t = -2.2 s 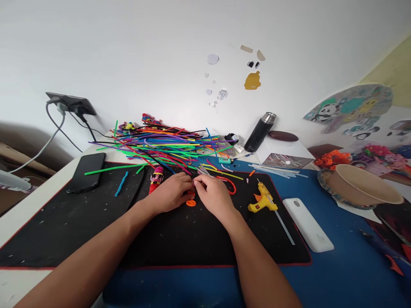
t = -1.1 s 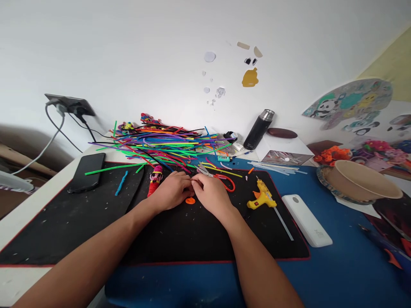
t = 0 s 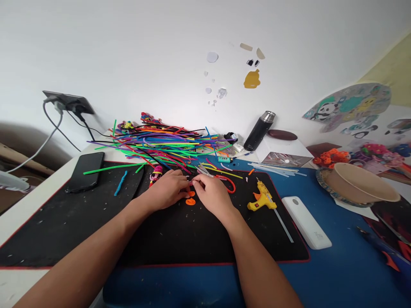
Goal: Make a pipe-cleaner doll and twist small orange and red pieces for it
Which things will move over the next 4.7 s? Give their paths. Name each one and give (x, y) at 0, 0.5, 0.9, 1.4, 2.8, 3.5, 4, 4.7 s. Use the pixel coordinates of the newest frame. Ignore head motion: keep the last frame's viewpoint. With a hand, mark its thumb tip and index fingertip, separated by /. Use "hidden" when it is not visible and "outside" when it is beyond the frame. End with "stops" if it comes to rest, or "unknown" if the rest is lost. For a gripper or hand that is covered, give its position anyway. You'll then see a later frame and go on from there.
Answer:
left hand: (188, 194)/(187, 194) (190, 190)/(187, 192) (190, 188)/(189, 192) (191, 197)/(190, 199) (189, 182)/(185, 185) (188, 195)/(192, 196) (190, 201)/(192, 203) (191, 200)/(192, 204)

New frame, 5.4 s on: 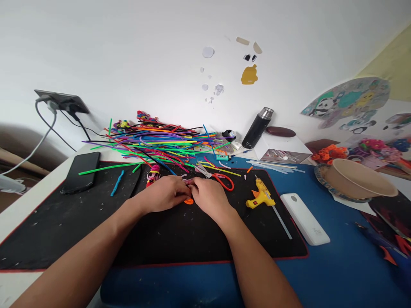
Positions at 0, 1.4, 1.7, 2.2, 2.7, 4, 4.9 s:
small orange pipe-cleaner coil: hidden (186, 196) (187, 197) hidden hidden (188, 191) (188, 175)
left hand: (189, 196)/(191, 201) (187, 202)/(191, 205) (186, 202)/(190, 203) (186, 200)/(185, 204) (185, 201)/(186, 203) (186, 196)/(186, 198) (190, 177)/(187, 178)
right hand: (192, 186)/(192, 187) (191, 186)/(189, 185) (193, 185)/(190, 185) (192, 186)/(191, 187) (192, 188)/(192, 189) (192, 183)/(190, 185) (190, 177)/(189, 181)

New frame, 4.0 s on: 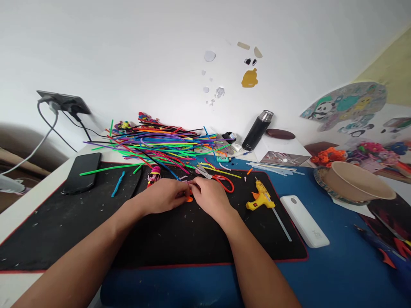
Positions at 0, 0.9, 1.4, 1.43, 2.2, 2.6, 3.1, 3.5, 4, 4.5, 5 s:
small orange pipe-cleaner coil: (189, 192) (188, 177) (189, 178) (189, 178) (189, 177) (188, 179) (191, 176) (189, 176) (189, 180) stops
left hand: (186, 197)/(186, 200) (191, 179)/(187, 180) (190, 181)/(186, 183) (190, 181)/(186, 183) (192, 179)/(186, 182) (189, 181)/(185, 185) (192, 182)/(188, 184) (189, 177)/(186, 183) (188, 178)/(186, 185) (188, 180)/(186, 186) (186, 181)/(185, 187)

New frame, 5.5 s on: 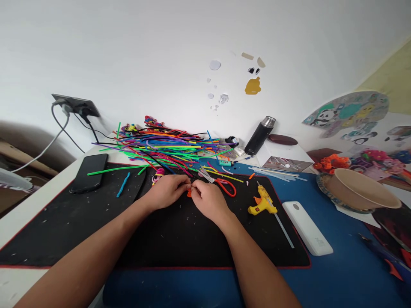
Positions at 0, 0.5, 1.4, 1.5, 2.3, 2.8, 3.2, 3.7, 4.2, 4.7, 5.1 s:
small orange pipe-cleaner coil: (191, 186) (190, 186) (191, 185) (191, 183) (195, 179) (198, 176) (198, 177) (194, 180) stops
small orange pipe-cleaner coil: (189, 194) (189, 194) (189, 194) (189, 194) (192, 195) (191, 180) (191, 183) (193, 187) stops
left hand: (190, 185)/(190, 190) (190, 183)/(190, 188) (190, 182)/(190, 187) (191, 181)/(190, 186) (191, 193)/(192, 195) (193, 183)/(192, 182) (193, 182)/(191, 183) (194, 186)/(196, 178) (194, 183)/(192, 184) (196, 185)/(192, 187) (196, 185)/(193, 187)
right hand: (194, 189)/(192, 194) (192, 186)/(192, 191) (193, 185)/(192, 190) (194, 183)/(193, 188) (197, 180)/(196, 182) (199, 176)/(199, 179) (199, 177)/(199, 180) (196, 180)/(197, 184) stops

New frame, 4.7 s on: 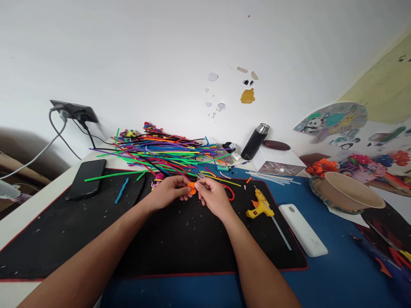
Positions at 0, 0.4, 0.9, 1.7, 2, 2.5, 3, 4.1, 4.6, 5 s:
small orange pipe-cleaner coil: (192, 185) (193, 187) (192, 186) (196, 183) (192, 194) stops
small orange pipe-cleaner coil: (192, 192) (192, 193) (192, 192) (191, 184) (184, 175) (189, 183) (192, 186) stops
left hand: (196, 190)/(192, 191) (196, 190)/(193, 192) (195, 188)/(193, 187) (193, 185)/(192, 181) (187, 175)/(185, 172) (192, 183)/(190, 182) (195, 187)/(196, 188) (197, 189)/(192, 192) (196, 185)/(191, 187) (197, 185)/(191, 189)
right hand: (195, 184)/(195, 187) (196, 184)/(195, 188) (195, 185)/(195, 189) (199, 181)/(200, 187) (195, 191)/(196, 196) (195, 191)/(192, 191) (194, 188)/(193, 190) (194, 188)/(193, 192) (194, 187)/(193, 190) (193, 187)/(192, 189)

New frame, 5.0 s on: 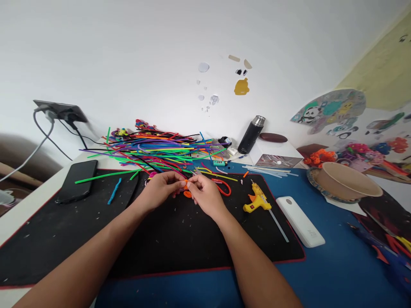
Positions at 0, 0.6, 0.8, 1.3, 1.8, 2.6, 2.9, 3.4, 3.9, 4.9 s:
left hand: (190, 182)/(185, 186) (192, 184)/(185, 190) (191, 185)/(185, 191) (188, 182)/(184, 191) (188, 184)/(185, 191) (188, 181)/(183, 184) (186, 181)/(183, 182) (188, 181)/(184, 187) (190, 186)/(189, 178) (188, 180)/(187, 176)

